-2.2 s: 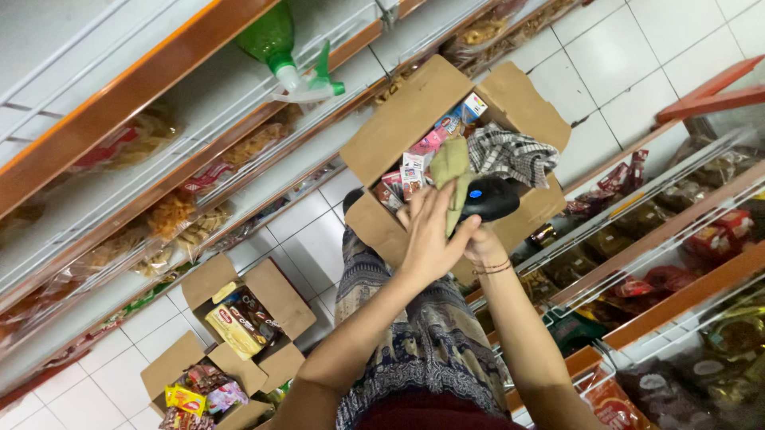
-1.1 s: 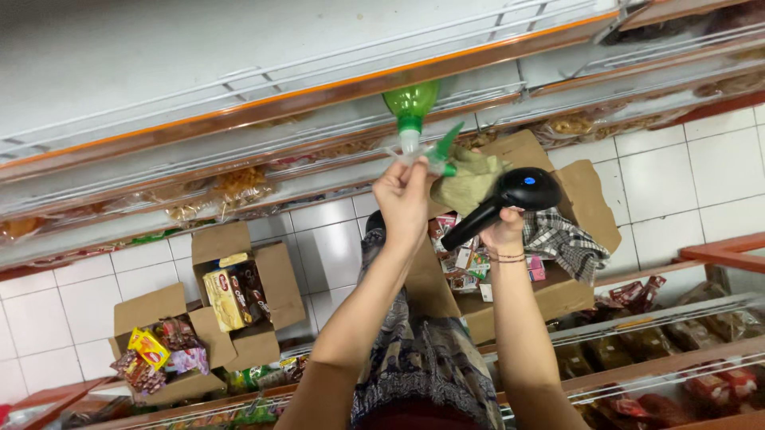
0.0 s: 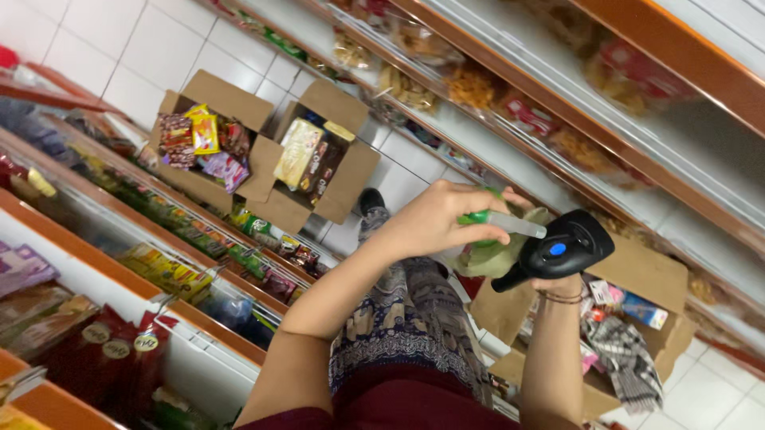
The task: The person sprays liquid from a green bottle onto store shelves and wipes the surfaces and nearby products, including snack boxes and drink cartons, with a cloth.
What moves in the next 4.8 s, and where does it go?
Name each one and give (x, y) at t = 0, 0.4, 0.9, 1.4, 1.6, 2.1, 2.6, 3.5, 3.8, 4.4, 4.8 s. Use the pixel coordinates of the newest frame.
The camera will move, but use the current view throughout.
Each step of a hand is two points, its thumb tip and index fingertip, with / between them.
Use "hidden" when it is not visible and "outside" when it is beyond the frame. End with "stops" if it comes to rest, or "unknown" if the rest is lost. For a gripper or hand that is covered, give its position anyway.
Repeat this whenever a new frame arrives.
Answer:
green spray bottle: (483, 227) (359, 203) (394, 153) (379, 131) (373, 135) (377, 144) (391, 146) (368, 184) (375, 182) (387, 179) (391, 189)
black barcode scanner: (562, 248) (488, 213) (454, 153) (417, 137) (410, 139) (412, 148) (421, 153) (400, 173) (401, 155) (372, 146) (357, 156)
olive green cloth: (496, 251) (439, 240) (418, 182) (395, 158) (389, 160) (390, 169) (397, 167) (396, 214) (398, 209) (364, 175) (368, 169)
cardboard box of biscuit packs: (316, 156) (316, 156) (316, 156) (370, 185) (377, 191) (370, 200) (365, 193) (315, 138) stops
left hand: (504, 237)/(503, 213) (394, 182)/(385, 155) (319, 169)/(306, 161) (362, 227)/(346, 236) (361, 230)/(353, 241) (338, 240)/(340, 243) (338, 225)/(336, 226) (371, 187)/(351, 162) (361, 189)/(350, 176) (351, 185)/(341, 186) (371, 168)/(348, 164)
right hand: (538, 284)/(531, 210) (475, 251)/(482, 194) (440, 185)/(434, 161) (407, 162)/(404, 147) (401, 161)/(397, 150) (400, 171)/(399, 160) (405, 172)/(408, 164) (405, 198)/(394, 187) (407, 176)/(395, 168) (362, 153)/(362, 148) (363, 162)/(365, 164)

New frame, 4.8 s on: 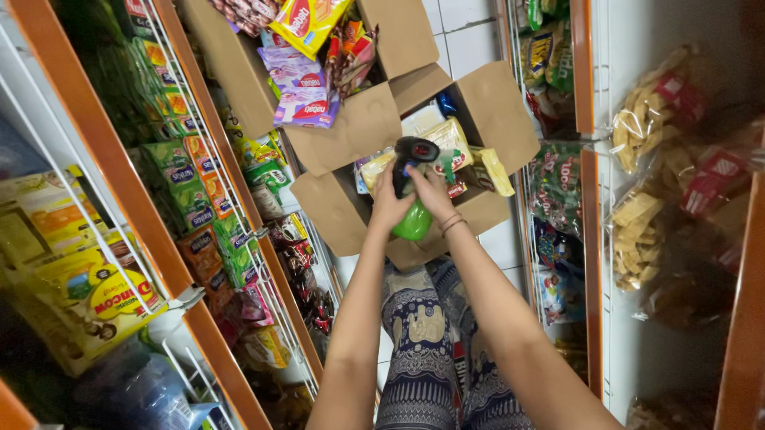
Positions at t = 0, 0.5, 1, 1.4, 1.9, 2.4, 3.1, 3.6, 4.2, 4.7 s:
green spray bottle: (414, 219) (425, 205) (426, 209) (418, 216) (403, 216) (412, 233) (407, 233) (415, 246) (403, 231) (406, 228)
black barcode scanner: (411, 158) (372, 172) (374, 178) (364, 188) (348, 182) (359, 199) (343, 191) (357, 203) (363, 175) (369, 171)
olive green cloth: (408, 174) (420, 169) (422, 166) (409, 167) (393, 161) (405, 181) (393, 175) (407, 185) (418, 166) (424, 161)
cardboard box of biscuit packs: (418, 167) (418, 167) (435, 180) (430, 183) (411, 176) (419, 186) (407, 179) (423, 201) (431, 193) (438, 188)
left hand: (415, 190)/(394, 160) (385, 188)/(361, 178) (387, 211)/(370, 186) (364, 207)/(333, 195) (344, 207)/(337, 191) (352, 219)/(347, 209) (344, 224)/(337, 216) (354, 234)/(349, 229) (346, 201)/(342, 196) (354, 197)/(350, 188)
right hand: (411, 170)/(411, 169) (431, 165)/(441, 160) (494, 149)/(507, 142) (495, 153)/(511, 135) (486, 155)/(491, 144) (491, 170)/(494, 161) (488, 151)/(490, 143) (508, 180)/(512, 172) (516, 203)/(517, 198) (522, 196)/(523, 190)

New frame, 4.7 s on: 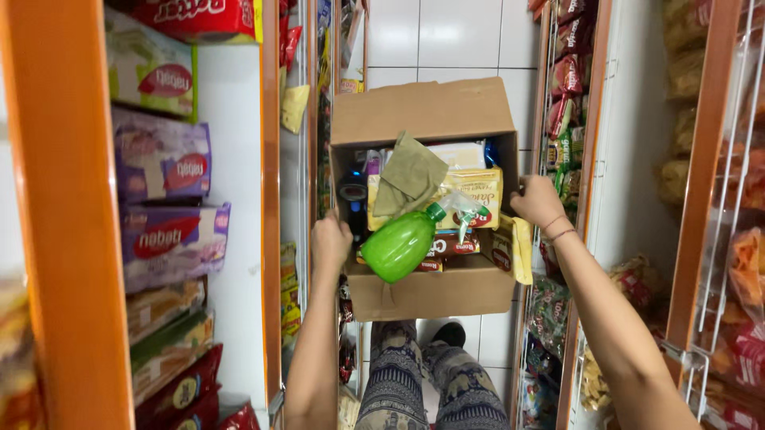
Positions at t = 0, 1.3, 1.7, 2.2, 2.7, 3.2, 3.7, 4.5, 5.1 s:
green spray bottle: (403, 242) (382, 222) (378, 221) (376, 219) (398, 212) (375, 236) (440, 254) (458, 253) (440, 253)
black barcode scanner: (354, 196) (342, 174) (338, 173) (341, 171) (341, 171) (341, 171) (341, 171) (393, 179) (351, 245)
olive green cloth: (408, 174) (394, 162) (389, 162) (394, 162) (394, 162) (452, 177) (487, 231) (450, 221) (421, 234)
cardboard box of biscuit packs: (427, 203) (410, 187) stops
left hand: (345, 220)/(340, 212) (330, 199)/(324, 193) (325, 197)/(313, 187) (336, 187)/(325, 170) (402, 240)/(392, 184) (380, 233)/(372, 207) (446, 241)/(437, 221) (383, 192)/(387, 175) (367, 265)/(337, 248)
right hand: (515, 189)/(515, 182) (486, 188)/(490, 182) (478, 191)/(490, 188) (455, 176)/(472, 163) (466, 180)/(480, 168) (437, 202)/(460, 176) (456, 257)/(481, 219) (463, 255)/(482, 214) (458, 256)/(443, 194)

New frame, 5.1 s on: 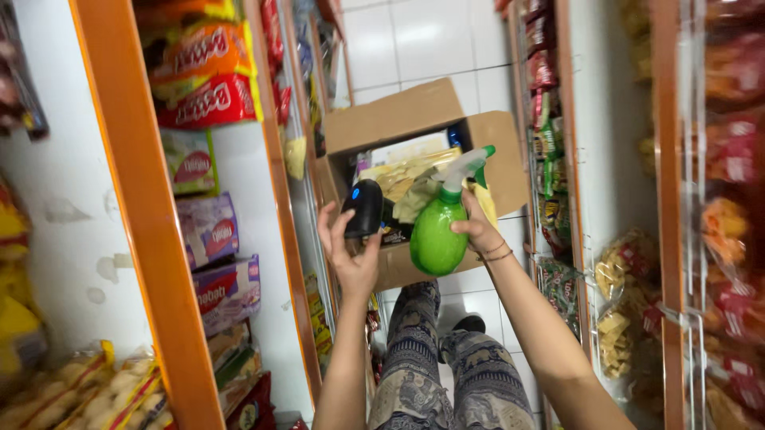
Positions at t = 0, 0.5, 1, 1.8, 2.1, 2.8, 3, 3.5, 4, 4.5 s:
green spray bottle: (440, 229) (493, 335) outside outside outside outside outside outside outside outside
black barcode scanner: (363, 209) (445, 237) outside outside outside outside outside hidden hidden hidden
olive green cloth: (416, 198) (483, 311) outside outside outside outside outside outside outside outside
left hand: (378, 234)/(353, 214) (427, 250)/(407, 161) outside/(760, 383) outside outside outside outside outside outside outside
right hand: (453, 227)/(440, 184) (539, 362)/(481, 245) outside outside outside outside outside outside outside outside

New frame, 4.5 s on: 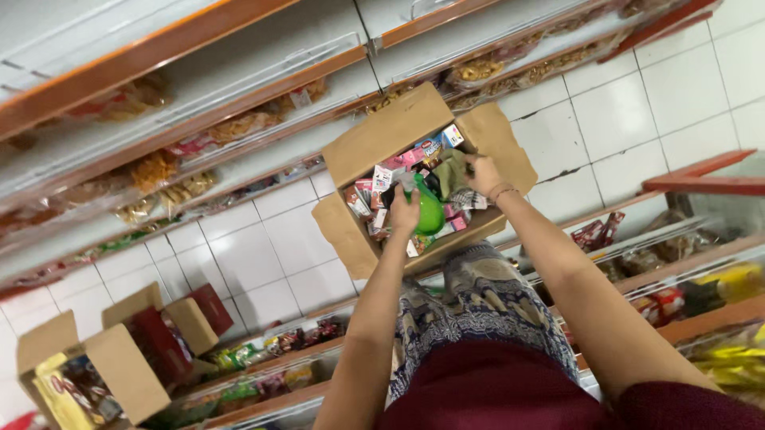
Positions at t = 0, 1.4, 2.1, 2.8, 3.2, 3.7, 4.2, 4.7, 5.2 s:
green spray bottle: (427, 209) (342, 218) (316, 241) (297, 219) (296, 223) (287, 236) (265, 244) (260, 244) (284, 247)
black barcode scanner: hidden (317, 220) (281, 230) (266, 194) (263, 198) (252, 212) (232, 219) (229, 219) (252, 224)
olive green cloth: (451, 173) (351, 173) (324, 184) (321, 163) (319, 167) (303, 181) (282, 190) (278, 190) (295, 188)
cardboard box of drink cartons: (421, 188) (342, 214) (315, 230) (307, 200) (305, 205) (290, 219) (271, 224) (269, 224) (291, 226)
black and white checkered cloth: (450, 191) (450, 191) (362, 206) (353, 199) (352, 200) (339, 210) (316, 219) (310, 220) (334, 213)
left hand: (416, 188)/(403, 181) (341, 220)/(329, 233) (350, 265)/(345, 279) (325, 251)/(315, 264) (323, 255)/(313, 269) (317, 263)/(305, 279) (294, 272)/(282, 284) (291, 271)/(280, 284) (317, 271)/(308, 286)
right hand: (459, 173)/(458, 159) (333, 159)/(312, 161) (291, 178)/(279, 178) (293, 145)/(280, 142) (287, 148)/(273, 147) (272, 164)/(259, 163) (253, 174)/(239, 174) (250, 175)/(238, 175) (262, 178)/(250, 180)

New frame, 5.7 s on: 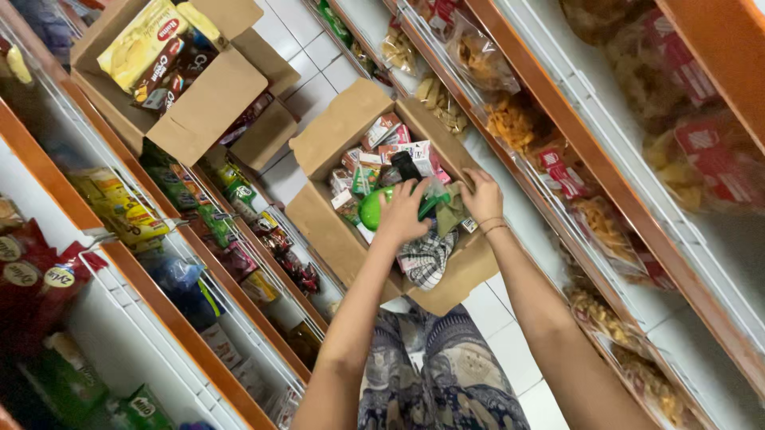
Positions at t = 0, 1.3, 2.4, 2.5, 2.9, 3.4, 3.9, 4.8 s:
green spray bottle: (382, 207) (513, 420) outside outside outside outside outside outside
left hand: (429, 221)/(425, 181) outside unknown
right hand: (462, 181)/(465, 169) (468, 398)/(515, 386) (734, 66)/outside outside outside outside outside outside

